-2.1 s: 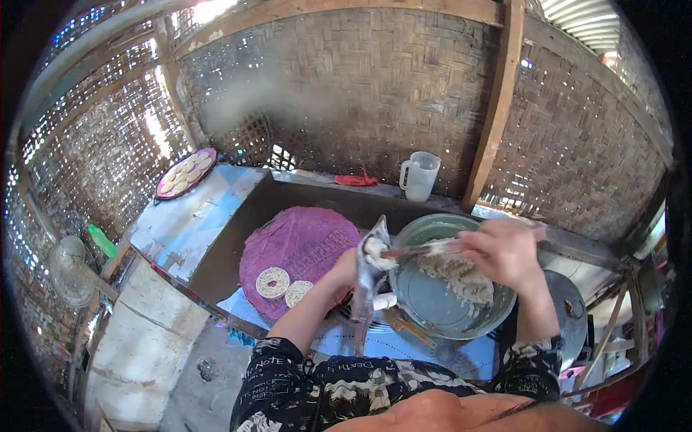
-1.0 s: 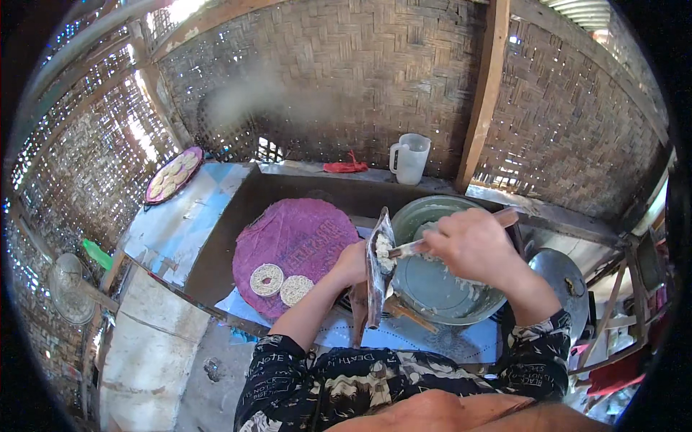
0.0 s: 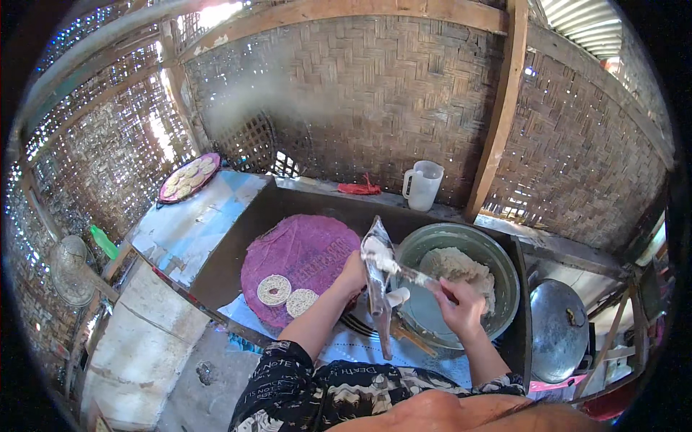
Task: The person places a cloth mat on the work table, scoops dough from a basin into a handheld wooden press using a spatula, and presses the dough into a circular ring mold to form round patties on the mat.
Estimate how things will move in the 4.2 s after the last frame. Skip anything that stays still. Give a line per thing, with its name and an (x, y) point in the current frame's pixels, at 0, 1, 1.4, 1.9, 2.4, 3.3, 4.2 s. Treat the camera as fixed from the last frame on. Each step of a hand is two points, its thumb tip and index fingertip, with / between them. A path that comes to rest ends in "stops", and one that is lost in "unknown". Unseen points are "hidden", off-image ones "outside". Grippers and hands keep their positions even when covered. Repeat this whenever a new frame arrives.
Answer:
wooden spatula: (418, 279) (475, 322) stops
dark wooden press with metal barrel: (376, 261) (317, 263) (309, 337) (309, 321) (265, 291) (283, 276) (274, 277)
wooden plunger with white piston: (384, 308) (391, 307) (396, 302) (319, 322) (269, 277) (295, 258) (281, 267)
left hand: (384, 262)/(385, 255) (346, 282)/(348, 262) (334, 349)/(328, 316) (326, 339)/(320, 313) (280, 315)/(278, 291) (232, 217)/(251, 211) (228, 223)/(246, 222)
right hand: (439, 291)/(445, 281) (449, 295)/(419, 294) (424, 292)/(374, 288) (334, 373)/(320, 324) (282, 341)/(291, 296) (324, 275)/(328, 295) (302, 291)/(313, 299)

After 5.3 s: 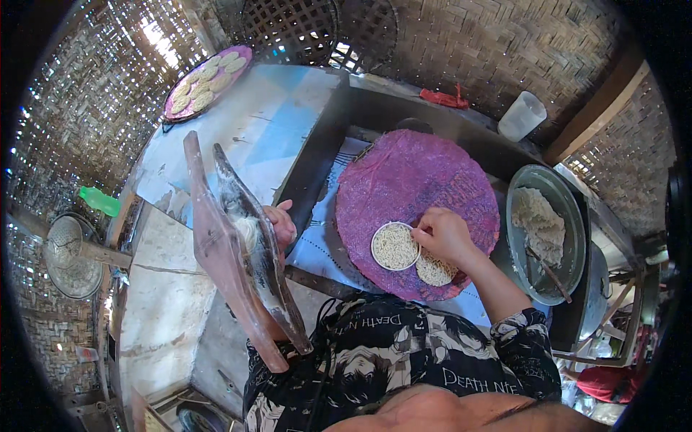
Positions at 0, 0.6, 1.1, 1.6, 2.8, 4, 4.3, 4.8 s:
dark wooden press with metal barrel: (257, 246) (265, 242) (266, 244) (273, 242) (281, 244) (310, 245) (315, 242) (413, 228)
wooden plunger with white piston: (222, 248) (228, 240) (227, 242) (235, 238) (246, 240) (277, 245) (321, 226) (446, 208)
white ring mold: (396, 246) (395, 230) (369, 202) (369, 203) (369, 203) (399, 241) stops
round dough patty: (396, 247) (396, 247) (396, 247) (396, 247) (465, 207) hidden hidden hidden
left hand: (277, 234)/(268, 219) (261, 224)/(267, 216) (292, 230)/(280, 219) (289, 232)/(281, 220) (300, 229)/(295, 217) (316, 229)/(315, 216) (333, 227)/(325, 212) (321, 117)/(382, 108)
right hand: (417, 233)/(424, 230) (419, 220)/(425, 220) (393, 195)/(399, 195) (407, 210)/(412, 206) (468, 216)/(466, 194) (431, 259)/(415, 258) (425, 257)/(403, 233) (479, 218)/(451, 244)

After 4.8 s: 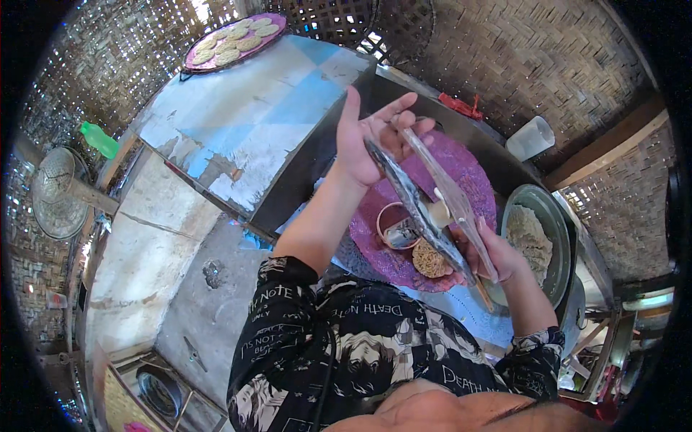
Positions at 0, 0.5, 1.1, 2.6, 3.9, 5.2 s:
dark wooden press with metal barrel: (419, 212) (413, 216) (422, 212) (296, 215) (331, 166) (544, 262)
wooden plunger with white piston: (452, 200) (434, 203) (439, 201) (264, 196) (355, 173) (574, 268)
white ring mold: (399, 226) (399, 226) (399, 226) (400, 229) (382, 185) (382, 185)
left hand: (353, 90)/(412, 95) (335, 114)/(377, 111) (348, 116)/(384, 121) (297, 182)/(287, 157) (355, 189)/(347, 165) (557, 263)/(560, 248)
right hand: (479, 217)/(448, 238) (459, 213)/(440, 241) (465, 217)/(462, 239) (421, 216)/(426, 215) (405, 151)/(412, 114) (533, 277)/(541, 263)

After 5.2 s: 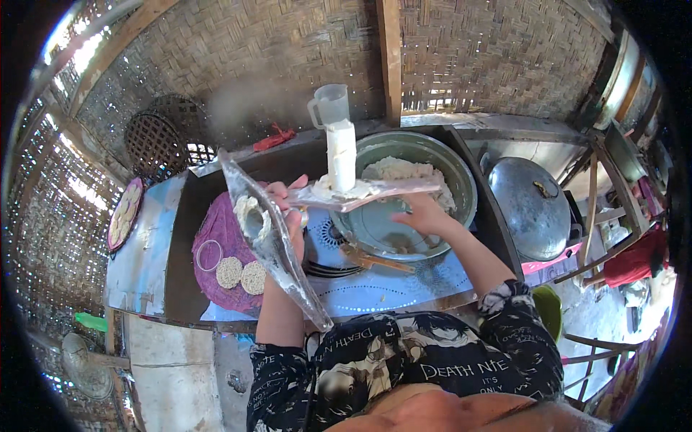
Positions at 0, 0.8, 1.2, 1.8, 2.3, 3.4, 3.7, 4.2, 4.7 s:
wooden spatula: hidden (385, 182) (393, 203) (405, 194) (405, 209) (428, 199) (419, 186) (414, 166) (414, 149)
dark wooden press with metal barrel: (263, 232) (247, 278) (241, 283) (251, 282) (253, 288) (304, 238) (341, 233) (346, 215) (349, 211)
wooden plunger with white piston: (346, 193) (314, 266) (305, 270) (315, 275) (310, 278) (329, 280) (357, 257) (360, 245) (360, 247)
lump of white dough: hidden (374, 186) (371, 192) (371, 205) (369, 206) (375, 188) (365, 190) (354, 186) (361, 190)
left hand: (300, 215)/(283, 203) (287, 268)/(263, 256) (283, 271)/(260, 258) (292, 281)/(267, 265) (293, 286)/(268, 269) (315, 229)/(304, 217) (358, 213)/(350, 191) (357, 207)/(348, 189) (354, 200)/(346, 186)
right hand: (401, 219)/(401, 199) (400, 197)/(400, 195) (398, 211)/(398, 211) (407, 201)/(412, 205) (409, 209)/(418, 211) (435, 199)/(431, 204) (447, 188)/(430, 183) (404, 183)/(389, 177) (426, 154)/(425, 143)

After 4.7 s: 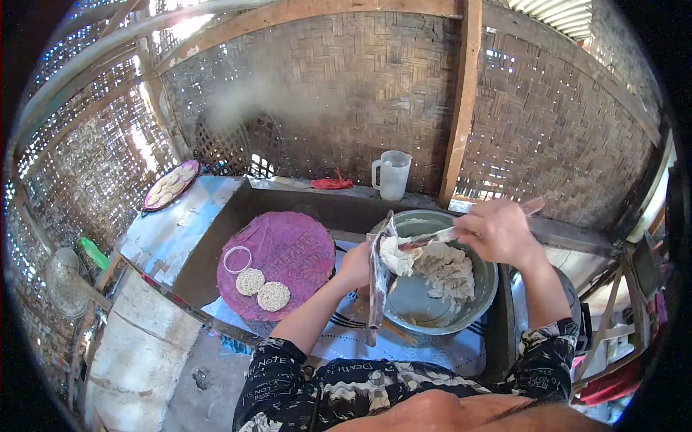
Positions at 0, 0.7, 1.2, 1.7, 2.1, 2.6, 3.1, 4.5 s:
dark wooden press with metal barrel: (379, 270) (361, 259) (365, 265) (374, 275) (363, 269) (380, 276) (369, 263) (401, 244)
wooden plunger with white piston: (377, 305) (372, 303) (371, 307) (375, 310) (368, 309) (383, 308) (373, 304) (408, 285)
lump of white dough: (397, 255) (384, 250) (387, 250) (389, 252) (377, 249) (394, 249) (381, 250) (408, 219)
left hand: (388, 261)/(384, 247) (378, 251)/(390, 248) (384, 257)/(390, 249) (387, 276)/(389, 256) (384, 280)/(386, 256) (392, 269)/(388, 252) (382, 266)/(378, 251) (402, 242)/(402, 233)
right hand: (463, 240)/(465, 230) (469, 244)/(471, 232) (462, 228)/(462, 218) (456, 236)/(459, 228) (458, 236)/(461, 228) (432, 250)/(431, 242) (457, 228)/(461, 218) (449, 247)/(455, 243)

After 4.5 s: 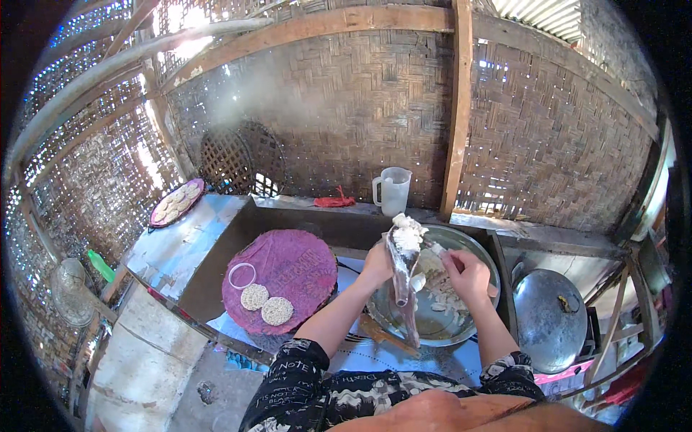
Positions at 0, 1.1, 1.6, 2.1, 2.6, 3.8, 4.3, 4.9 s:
dark wooden press with metal barrel: (401, 259) (311, 278) (272, 281) (228, 268) (216, 262) (254, 261) (246, 265) (231, 249)
wooden plunger with white piston: (410, 299) (384, 260) (282, 260) (249, 248) (244, 238) (255, 246) (247, 253) (242, 240)
lump of white dough: (408, 234) (319, 283) hidden hidden hidden hidden hidden hidden
left hand: (402, 256)/(402, 248) (331, 303)/(332, 268) (291, 301)/(285, 281) (243, 284)/(240, 258) (195, 226)/(205, 190) (206, 222)/(221, 219) (198, 225)/(215, 225) (238, 256)/(242, 243)
right hand: (448, 259)/(454, 256) (396, 267)/(367, 263) (296, 318)/(290, 256) (267, 272)/(269, 275) (280, 242)/(276, 284) (275, 250)/(283, 264) (266, 262)/(275, 272) (250, 254)/(256, 251)

